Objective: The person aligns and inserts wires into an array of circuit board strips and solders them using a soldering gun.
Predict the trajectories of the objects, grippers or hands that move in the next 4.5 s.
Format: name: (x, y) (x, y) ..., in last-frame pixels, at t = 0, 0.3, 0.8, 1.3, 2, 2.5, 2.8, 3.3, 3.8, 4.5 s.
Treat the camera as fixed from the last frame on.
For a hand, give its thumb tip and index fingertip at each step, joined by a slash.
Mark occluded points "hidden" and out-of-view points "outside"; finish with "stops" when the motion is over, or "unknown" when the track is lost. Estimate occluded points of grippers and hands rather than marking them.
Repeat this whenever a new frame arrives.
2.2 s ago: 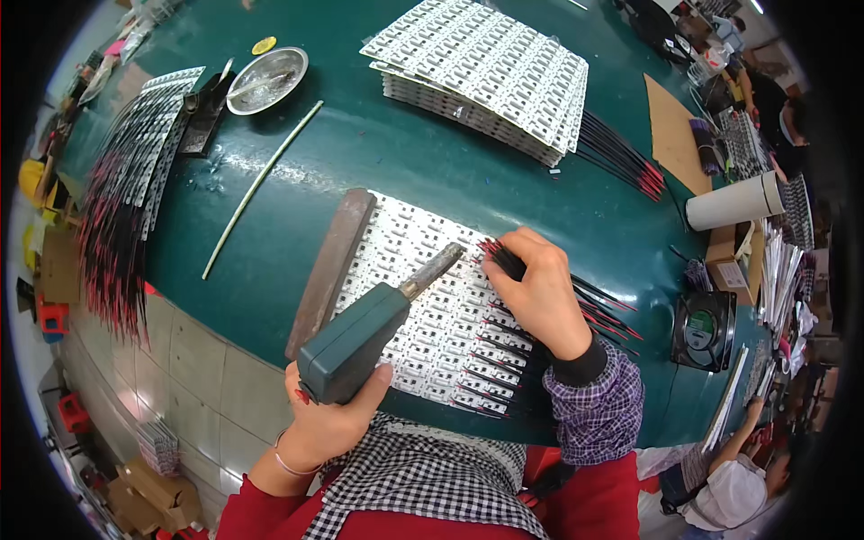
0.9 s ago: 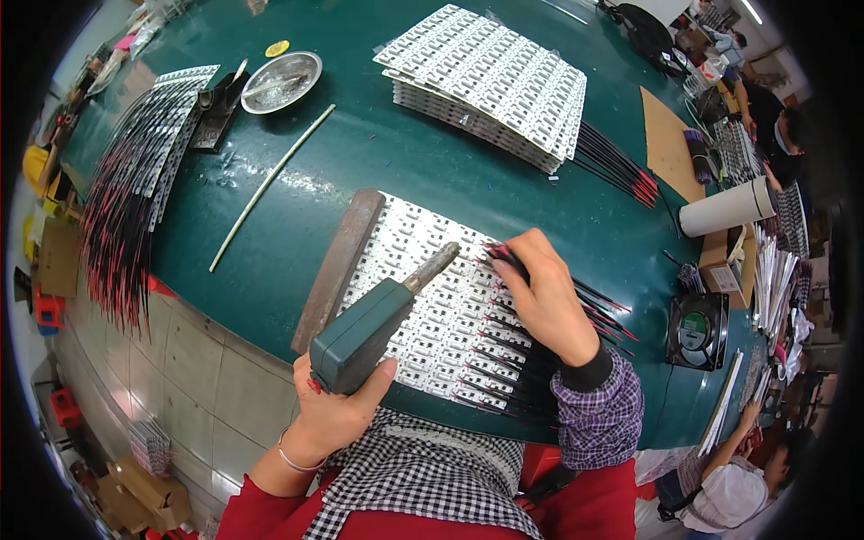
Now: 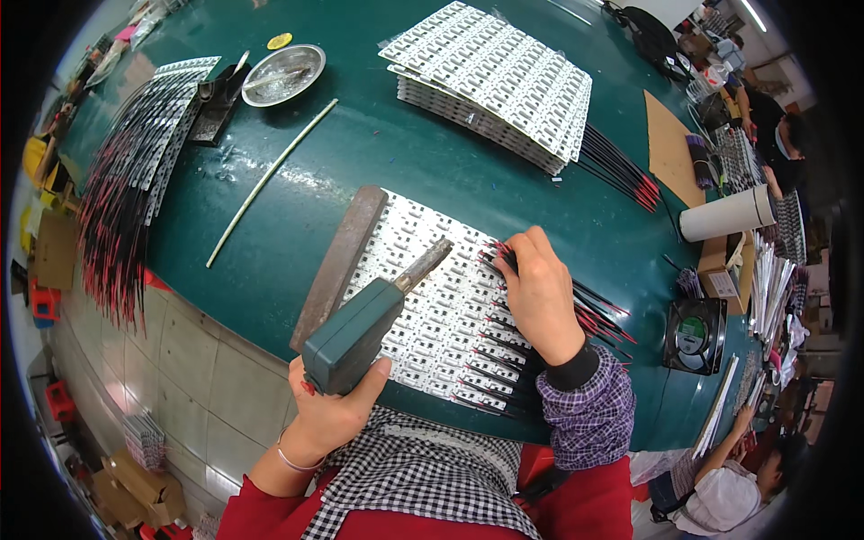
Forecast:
dark green soldering gun: (366, 323) (364, 326) (385, 337) (392, 338) (389, 340) (363, 340) (366, 340) (373, 345) stops
bunch of black and red wires: (514, 263) (518, 280) (508, 286) (508, 286) (512, 273) (523, 287) (510, 307) (507, 300) stops
left hand: (385, 369)/(368, 328) (387, 362)/(374, 342) (396, 370)/(386, 349) (400, 373)/(392, 358) (393, 375)/(387, 359) (383, 378)/(371, 359) (386, 380)/(373, 359) (386, 381)/(376, 362) stops
right hand: (501, 265)/(509, 250) (510, 282)/(513, 258) (488, 287)/(496, 272) (488, 287)/(497, 272) (488, 273)/(499, 269) (500, 285)/(502, 268) (493, 305)/(494, 283) (484, 298)/(492, 286) stops

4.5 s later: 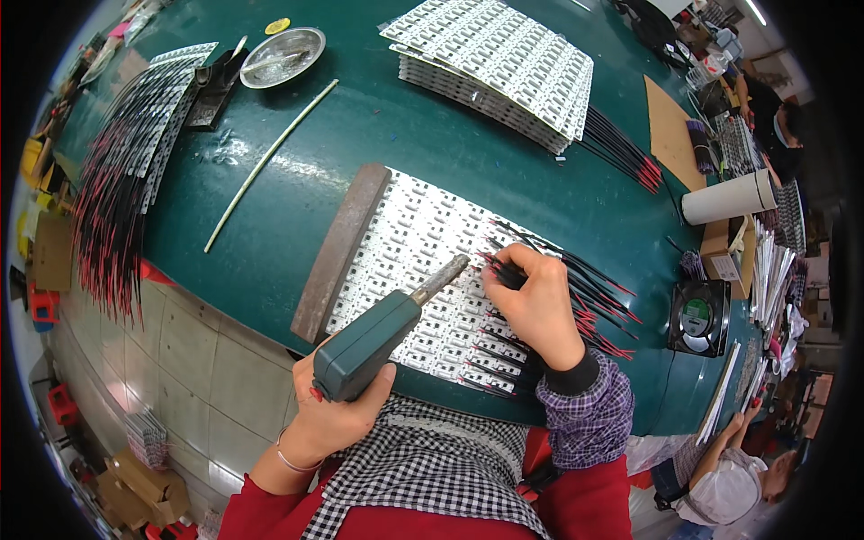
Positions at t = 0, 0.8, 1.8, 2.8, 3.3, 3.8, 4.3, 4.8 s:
dark green soldering gun: (378, 333) (378, 336) (375, 344) (378, 345) (373, 346) (378, 351) (356, 348) (354, 351)
bunch of black and red wires: (512, 275) (513, 267) (505, 288) (501, 289) (500, 288) (502, 278) (506, 287) (500, 308)
left hand: (388, 372)/(380, 351) (389, 374)/(380, 358) (384, 380)/(372, 357) (383, 382)/(374, 358) (382, 382)/(374, 363) (381, 384)/(375, 368) (373, 388)/(363, 366) (370, 388)/(358, 365)
right hand: (488, 282)/(496, 265) (487, 268)/(498, 263) (486, 289)/(492, 278) (482, 287)/(492, 281) (482, 286)/(493, 283) (482, 285)/(491, 276) (486, 286)/(490, 277) (490, 313)/(485, 294)

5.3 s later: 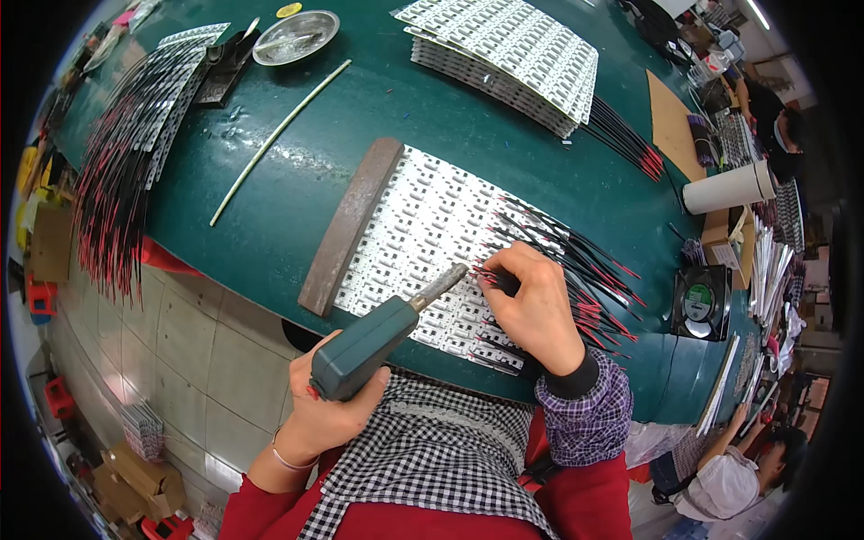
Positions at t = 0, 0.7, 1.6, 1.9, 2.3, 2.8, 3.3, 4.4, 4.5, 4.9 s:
dark green soldering gun: (377, 337) (376, 342) (351, 347) (354, 350) (367, 352) (373, 354) (372, 357) (357, 359) (357, 359) (349, 360)
bunch of black and red wires: (506, 282) (508, 278) (523, 298) (503, 302) (498, 299) (497, 297) (498, 292) (510, 309) (511, 312) (499, 315)
left hand: (384, 370)/(374, 350) (383, 376)/(375, 357) (371, 383)/(359, 360) (371, 388)/(361, 365) (378, 388)/(368, 371) (380, 388)/(374, 368) (377, 390)/(371, 371) (371, 396)/(361, 374) stops
right hand: (488, 283)/(491, 270) (486, 280)/(489, 268) (493, 296)/(495, 281) (485, 304)/(486, 289) (480, 298)/(485, 287) (478, 298)/(485, 288) (478, 294)/(485, 284) (492, 304)/(494, 285) (490, 310)/(491, 291) (479, 315)/(485, 303)

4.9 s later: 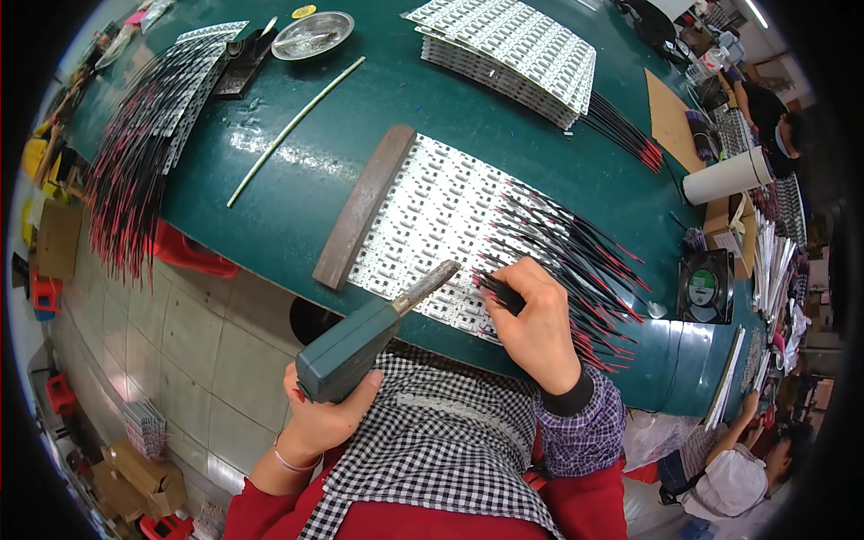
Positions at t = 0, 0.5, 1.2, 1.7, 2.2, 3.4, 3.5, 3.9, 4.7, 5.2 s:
dark green soldering gun: (360, 337) (363, 343) (377, 347) (375, 352) (361, 351) (373, 366) (373, 367) (366, 369) (351, 370) (350, 374)
bunch of black and red wires: (508, 296) (503, 291) (500, 290) (502, 287) (499, 291) (498, 312) (498, 313) (503, 306) (523, 310) (494, 322)
left hand: (376, 376)/(367, 354) (377, 379)/(366, 358) (383, 382)/(375, 364) (379, 385)/(372, 364) (375, 390)/(364, 366) (376, 397)/(369, 378) (376, 398)/(369, 379) (373, 399)/(366, 377) (366, 404)/(356, 374) (363, 406)/(354, 381)
right hand: (489, 296)/(495, 284) (485, 292)/(491, 279) (484, 293)/(491, 281) (481, 292)/(488, 278) (485, 294)/(490, 277) (479, 309)/(486, 298) (478, 309)/(486, 299) (479, 306)/(488, 296) (500, 312)/(499, 298) (475, 322)/(482, 308)

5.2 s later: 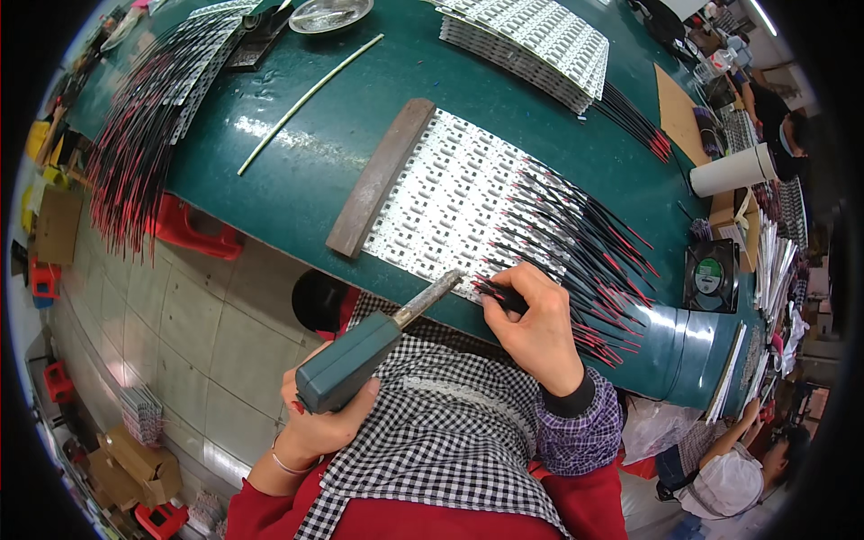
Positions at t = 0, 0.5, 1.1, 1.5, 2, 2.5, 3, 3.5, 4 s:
dark green soldering gun: (360, 350) (371, 356) (368, 360) (375, 362) (337, 354) (340, 351) (352, 350) (339, 356) (348, 356)
bunch of black and red wires: (509, 298) (507, 299) (506, 295) (507, 296) (509, 295) (486, 286) stops
left hand: (372, 384)/(364, 357) (377, 389)/(372, 366) (375, 392)/(370, 372) (378, 392)/(371, 374) (360, 390)/(349, 361) (356, 383)/(345, 356) (362, 382)/(354, 362) (355, 385)/(347, 359) (359, 387)/(352, 367)
right hand: (490, 298)/(497, 284) (484, 297)/(491, 286) (486, 295)/(491, 284) (484, 296)/(489, 285) (494, 294)/(493, 279) (463, 285)/(471, 272) stops

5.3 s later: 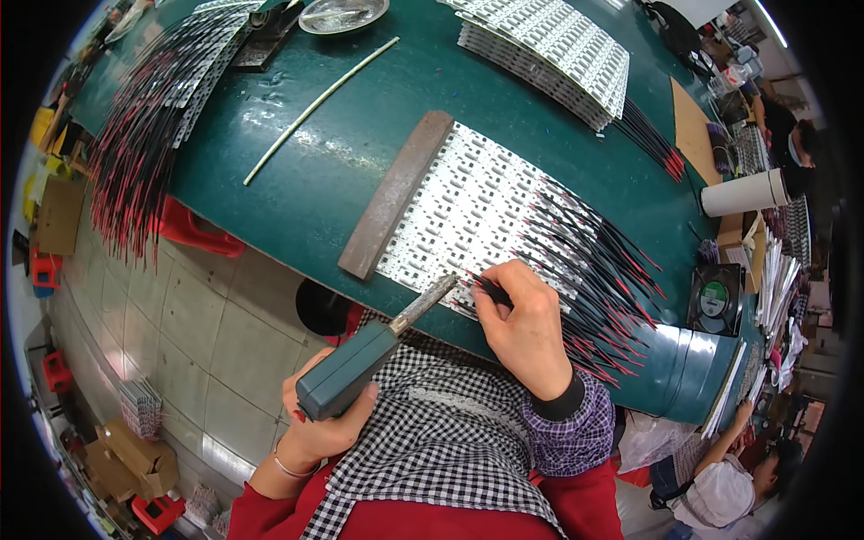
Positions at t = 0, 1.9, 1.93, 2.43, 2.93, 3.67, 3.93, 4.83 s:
dark green soldering gun: (360, 358) (336, 338) (334, 337) (340, 320) (346, 346) (362, 350) (370, 350) (371, 355)
bunch of black and red wires: (497, 293) (694, 351) (696, 354) (708, 325) (510, 283) (506, 283) (505, 282) (511, 275)
left hand: (371, 388)/(364, 366) (356, 376)/(343, 341) (353, 376)/(341, 339) (357, 361)/(345, 321) (363, 380)/(353, 350) (372, 382)/(367, 355) (375, 376)/(371, 352) (372, 377)/(370, 359)
right hand: (476, 293)/(486, 283) (739, 313)/(737, 299) (756, 329)/(756, 310) (698, 316)/(702, 294) (485, 280)/(494, 274) (486, 283)/(495, 279) (484, 282)/(494, 280) (484, 275)/(493, 279)

